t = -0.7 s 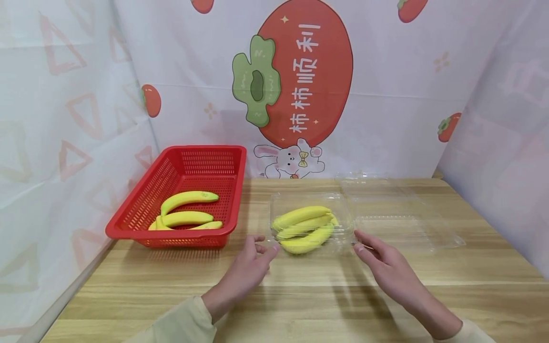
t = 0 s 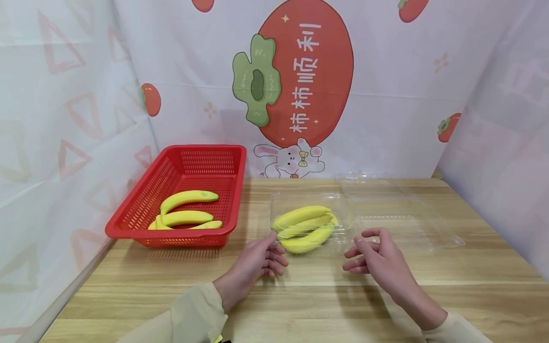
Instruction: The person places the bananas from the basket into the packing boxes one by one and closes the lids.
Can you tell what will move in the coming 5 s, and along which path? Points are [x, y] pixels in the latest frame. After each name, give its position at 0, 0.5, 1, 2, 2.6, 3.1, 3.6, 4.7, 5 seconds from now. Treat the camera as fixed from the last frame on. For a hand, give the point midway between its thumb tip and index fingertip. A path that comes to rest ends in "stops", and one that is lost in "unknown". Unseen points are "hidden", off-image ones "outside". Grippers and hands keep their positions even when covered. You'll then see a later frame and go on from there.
left hand: [281, 244] [281, 244] [281, 245] [278, 247] [278, 246] [278, 246] [282, 260] [163, 221] [148, 224]
right hand: [359, 238] [350, 247] [351, 245] [348, 244] [347, 243] [347, 243] [346, 252] [336, 255] [325, 243]

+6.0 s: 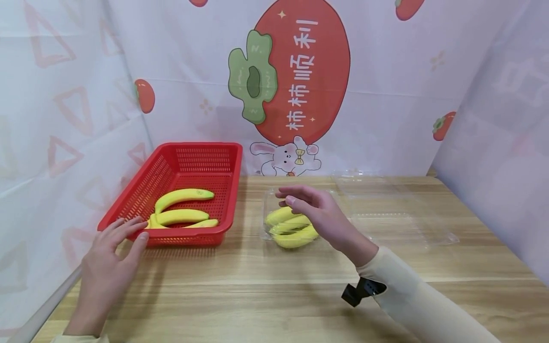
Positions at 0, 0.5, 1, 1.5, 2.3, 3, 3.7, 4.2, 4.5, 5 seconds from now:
right hand: [282, 196] [259, 189] [228, 179] [202, 179] [180, 192] [179, 205] [179, 226] [183, 228] stops

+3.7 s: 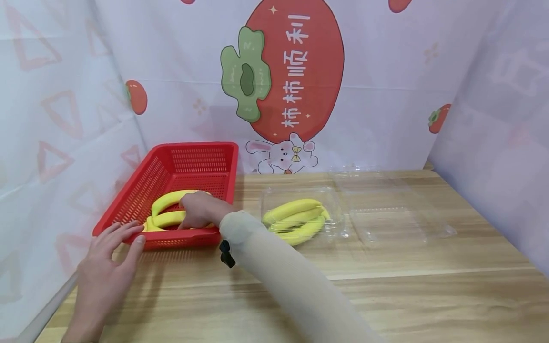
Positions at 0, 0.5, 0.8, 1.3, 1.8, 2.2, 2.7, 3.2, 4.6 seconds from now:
yellow banana: [175, 217] [174, 218] [174, 217] [174, 220] [174, 219] [174, 215] [171, 208] [162, 192] [176, 191]
right hand: [175, 228] [179, 229] [179, 229] [179, 230] [180, 230] [180, 224] [180, 213] [172, 195] [194, 191]

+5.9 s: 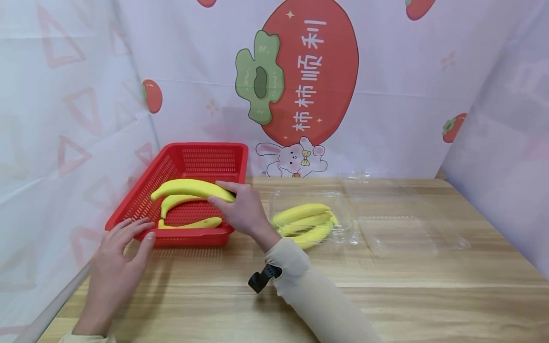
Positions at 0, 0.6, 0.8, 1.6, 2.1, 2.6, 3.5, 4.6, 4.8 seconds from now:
yellow banana: [193, 187] [222, 175] [231, 172] [269, 172] [295, 174] [332, 176] [364, 176] [396, 178] [396, 180]
right hand: [210, 190] [238, 179] [246, 176] [282, 177] [309, 179] [347, 181] [379, 181] [413, 185] [413, 187]

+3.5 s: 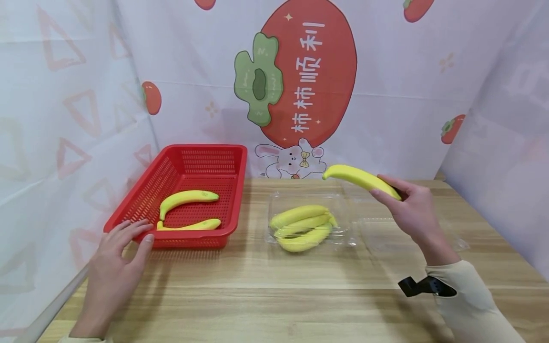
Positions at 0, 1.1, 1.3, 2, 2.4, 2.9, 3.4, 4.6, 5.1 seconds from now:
yellow banana: [362, 177] [394, 179] [394, 181] [403, 192] [402, 202] [398, 211] [393, 218] [390, 223] [393, 225]
right hand: [378, 182] [412, 186] [411, 188] [419, 200] [418, 208] [413, 215] [407, 220] [403, 223] [404, 216]

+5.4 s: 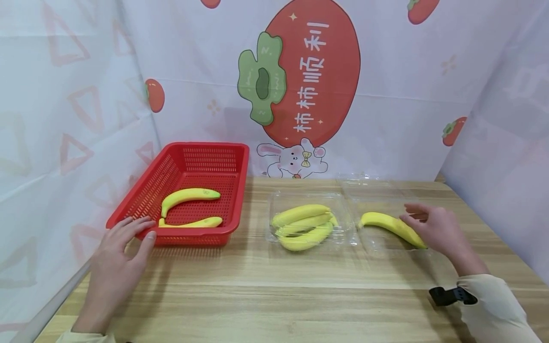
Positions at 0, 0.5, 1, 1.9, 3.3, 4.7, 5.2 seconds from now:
right hand: [405, 213] [406, 200] [395, 193] [367, 186] [309, 183] [238, 187] [207, 193]

